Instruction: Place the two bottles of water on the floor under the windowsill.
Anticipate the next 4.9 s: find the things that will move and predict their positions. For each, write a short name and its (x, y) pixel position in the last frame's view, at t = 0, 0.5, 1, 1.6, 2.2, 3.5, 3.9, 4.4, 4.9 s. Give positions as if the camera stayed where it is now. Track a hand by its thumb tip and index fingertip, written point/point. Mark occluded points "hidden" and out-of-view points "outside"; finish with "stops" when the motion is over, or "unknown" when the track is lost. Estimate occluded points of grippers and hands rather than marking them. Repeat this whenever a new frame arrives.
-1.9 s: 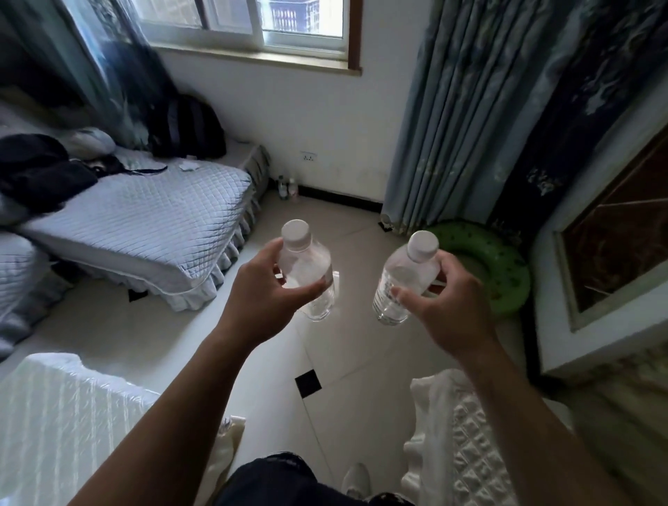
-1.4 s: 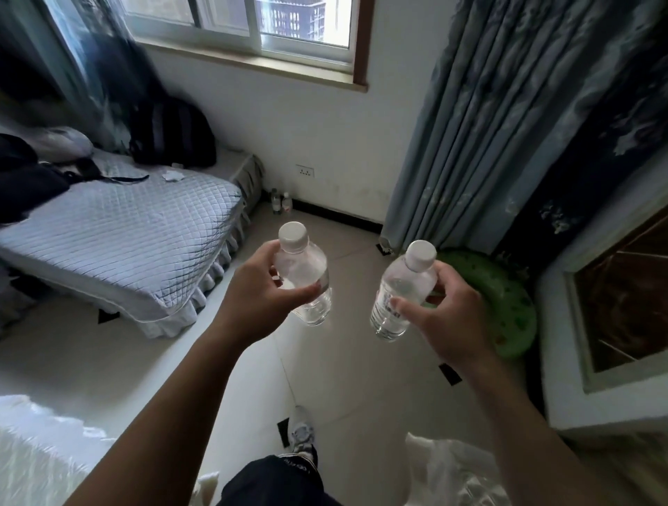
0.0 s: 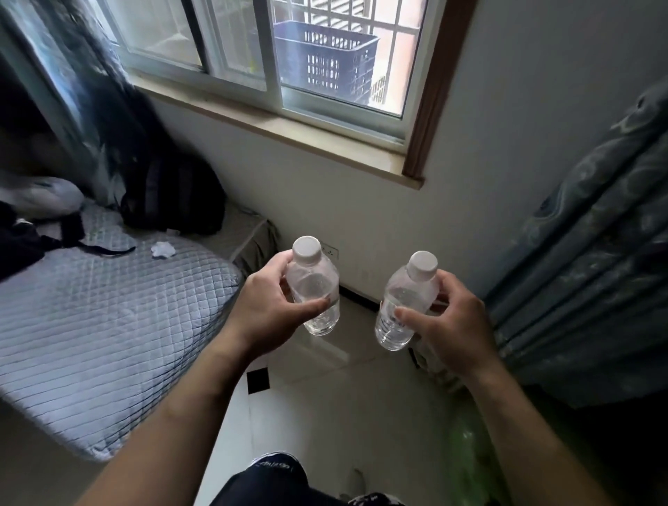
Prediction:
clear water bottle with white cap: (314, 286) (297, 205) (301, 168) (326, 192) (328, 258) (321, 292) stops
clear water bottle with white cap: (406, 300) (363, 221) (346, 190) (357, 209) (348, 267) (337, 298) stops
left hand: (337, 300)/(316, 261) (311, 216)/(301, 194) (306, 180)/(306, 159) (329, 201)/(329, 183) (328, 265)/(331, 251) (320, 300)/(324, 287) (320, 300)/(324, 285) (319, 300)/(324, 283) (326, 289)/(325, 276)
right hand: (396, 313)/(414, 274) (355, 228)/(371, 204) (338, 196)/(354, 177) (351, 215)/(360, 199) (341, 272)/(350, 260) (331, 302)/(337, 293) (331, 305)/(337, 293) (331, 306)/(338, 291) (332, 303)/(341, 286)

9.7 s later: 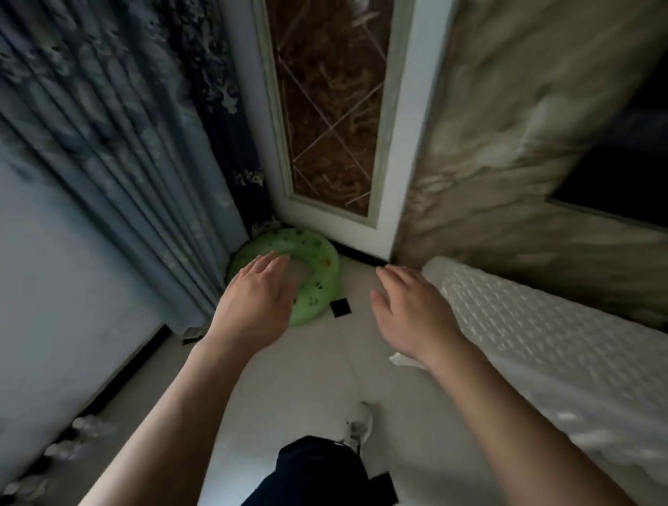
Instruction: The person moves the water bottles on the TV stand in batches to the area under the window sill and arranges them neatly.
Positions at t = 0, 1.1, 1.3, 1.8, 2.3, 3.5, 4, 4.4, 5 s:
left hand: (290, 278)/(286, 256) (524, 225)/(510, 216) (587, 246)/(572, 230) outside outside outside outside outside outside
right hand: (374, 287)/(379, 264) (596, 246)/(592, 233) (660, 268)/(650, 256) outside outside outside outside outside outside

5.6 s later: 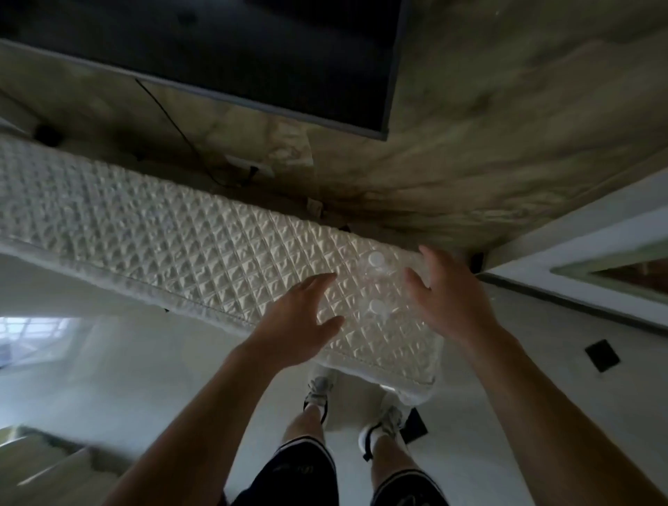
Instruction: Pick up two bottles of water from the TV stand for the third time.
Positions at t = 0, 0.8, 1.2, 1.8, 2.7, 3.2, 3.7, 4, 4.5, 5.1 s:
clear water bottle with white cap: (375, 311) (375, 311) (373, 310) (349, 297) (254, 336) outside hidden outside outside outside
clear water bottle with white cap: (376, 266) (376, 266) (376, 261) (385, 258) (437, 266) outside hidden hidden outside outside
left hand: (344, 315)/(336, 267) (394, 318)/(362, 290) (391, 311)/(358, 293) (369, 300)/(333, 277) (320, 347)/(222, 273) outside unknown
right hand: (407, 266)/(420, 244) (363, 274)/(379, 248) (361, 273)/(376, 249) (371, 273)/(383, 247) (418, 304)/(428, 191) outside unknown

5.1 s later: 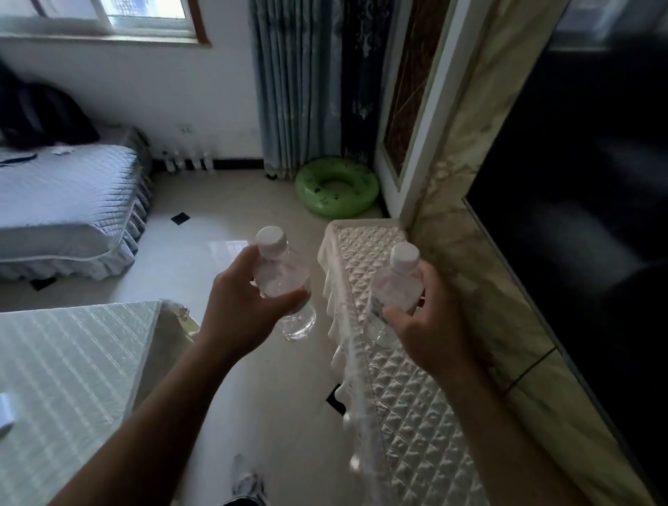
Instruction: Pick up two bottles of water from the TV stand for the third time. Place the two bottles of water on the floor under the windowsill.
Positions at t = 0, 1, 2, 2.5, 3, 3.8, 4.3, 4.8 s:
clear water bottle with white cap: (283, 282) (173, 152) (173, 79) (142, 56) (153, 42) (158, 27) (157, 25) (180, 56)
clear water bottle with white cap: (394, 294) (246, 159) (223, 84) (186, 63) (189, 48) (184, 30) (181, 34) (199, 61)
left hand: (306, 294)/(283, 250) (189, 161)/(177, 138) (185, 83)/(172, 72) (153, 61)/(141, 48) (162, 46)/(154, 37) (166, 30)/(158, 23) (163, 31)/(160, 22) (184, 62)/(183, 54)
right hand: (383, 309)/(397, 262) (243, 164)/(256, 142) (220, 86)/(229, 75) (183, 65)/(194, 56) (186, 51)/(195, 43) (182, 33)/(188, 27) (180, 39)/(184, 30) (199, 64)/(202, 58)

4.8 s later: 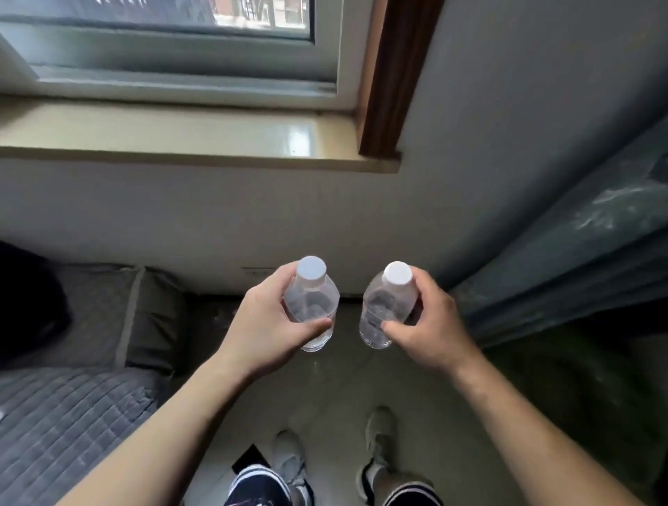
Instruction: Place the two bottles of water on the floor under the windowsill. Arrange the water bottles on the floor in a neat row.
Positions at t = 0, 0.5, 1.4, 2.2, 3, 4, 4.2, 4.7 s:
clear water bottle with white cap: (311, 303) (330, 315) (329, 325) stops
clear water bottle with white cap: (387, 306) (359, 318) (351, 322) (355, 326) stops
left hand: (328, 321)/(320, 272) (337, 326)/(335, 303) (333, 335)/(332, 313) (333, 334)/(331, 313) (338, 331)/(335, 309) (297, 321)/(296, 306) (275, 326)/(271, 306) (231, 324)/(230, 303)
right hand: (387, 323)/(389, 273) (355, 327)/(355, 302) (349, 331)/(348, 311) (350, 334)/(351, 316) (352, 334)/(352, 309) (325, 319)/(319, 295) (311, 324)/(303, 300) (256, 322)/(249, 301)

